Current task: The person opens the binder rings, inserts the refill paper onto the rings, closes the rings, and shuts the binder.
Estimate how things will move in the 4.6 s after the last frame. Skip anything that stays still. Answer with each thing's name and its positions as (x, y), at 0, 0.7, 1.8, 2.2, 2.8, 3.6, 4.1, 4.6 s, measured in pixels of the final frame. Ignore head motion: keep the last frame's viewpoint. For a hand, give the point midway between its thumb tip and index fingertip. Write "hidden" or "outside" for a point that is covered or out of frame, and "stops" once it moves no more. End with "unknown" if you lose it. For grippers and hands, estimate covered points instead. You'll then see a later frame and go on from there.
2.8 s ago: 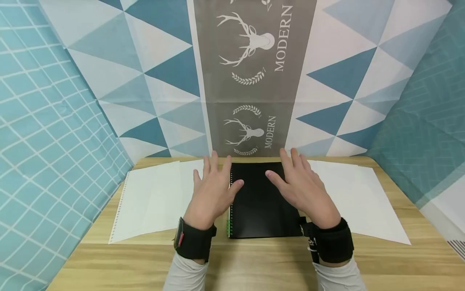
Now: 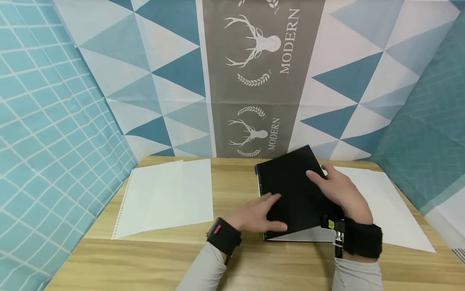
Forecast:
black ring binder: (296, 196) (292, 202) (267, 203) (270, 203) (272, 201) (269, 201) stops
left hand: (280, 211) (224, 171) (195, 198) (197, 199) (197, 199) (206, 201) (264, 224) (265, 226)
right hand: (312, 170) (244, 184) (198, 237) (198, 240) (211, 234) (270, 236) (271, 232) (272, 231)

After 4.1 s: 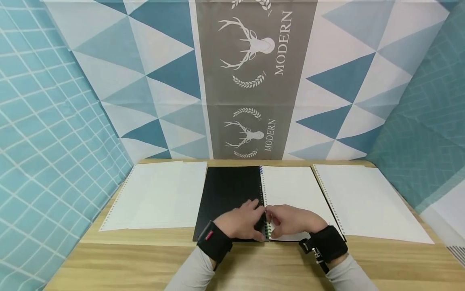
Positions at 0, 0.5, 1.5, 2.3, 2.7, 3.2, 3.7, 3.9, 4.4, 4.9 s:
left hand: (260, 225) (261, 227) (262, 226) (262, 224) (261, 219) stops
right hand: (268, 233) (268, 232) (267, 231) (267, 230) (269, 220) (267, 220) (267, 219) (266, 219) (269, 228) (270, 231)

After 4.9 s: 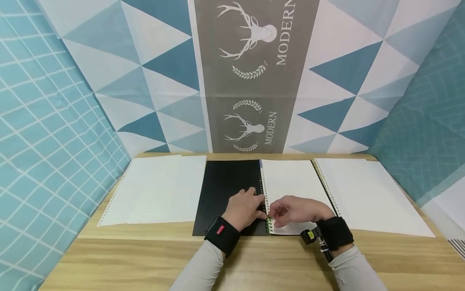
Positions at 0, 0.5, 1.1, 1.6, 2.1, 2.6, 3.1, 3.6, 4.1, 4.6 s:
left hand: (260, 212) (260, 211) (261, 218) (264, 225) stops

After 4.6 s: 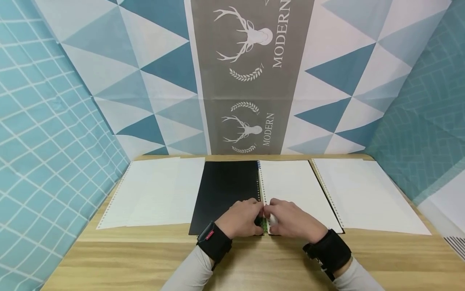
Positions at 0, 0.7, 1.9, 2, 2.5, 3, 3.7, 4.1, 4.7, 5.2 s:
black ring binder: (262, 197) (262, 197) (263, 204) (264, 208) stops
left hand: (259, 225) (259, 227) (258, 189) (258, 193) (256, 185) (255, 185) (254, 183) (255, 179) stops
right hand: (265, 227) (266, 227) (260, 183) (259, 185) (258, 187) (258, 188) (257, 186) (256, 180) stops

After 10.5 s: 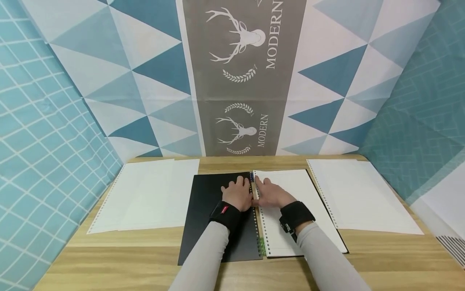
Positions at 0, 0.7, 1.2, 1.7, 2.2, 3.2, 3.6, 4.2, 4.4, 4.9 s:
left hand: (246, 187) (248, 197) (250, 200) (251, 199) (251, 201) (255, 204) (255, 206) (251, 209) stops
right hand: (249, 190) (250, 191) (251, 190) (251, 190) (251, 192) (251, 189) (250, 200) (253, 211) (253, 212) (254, 228)

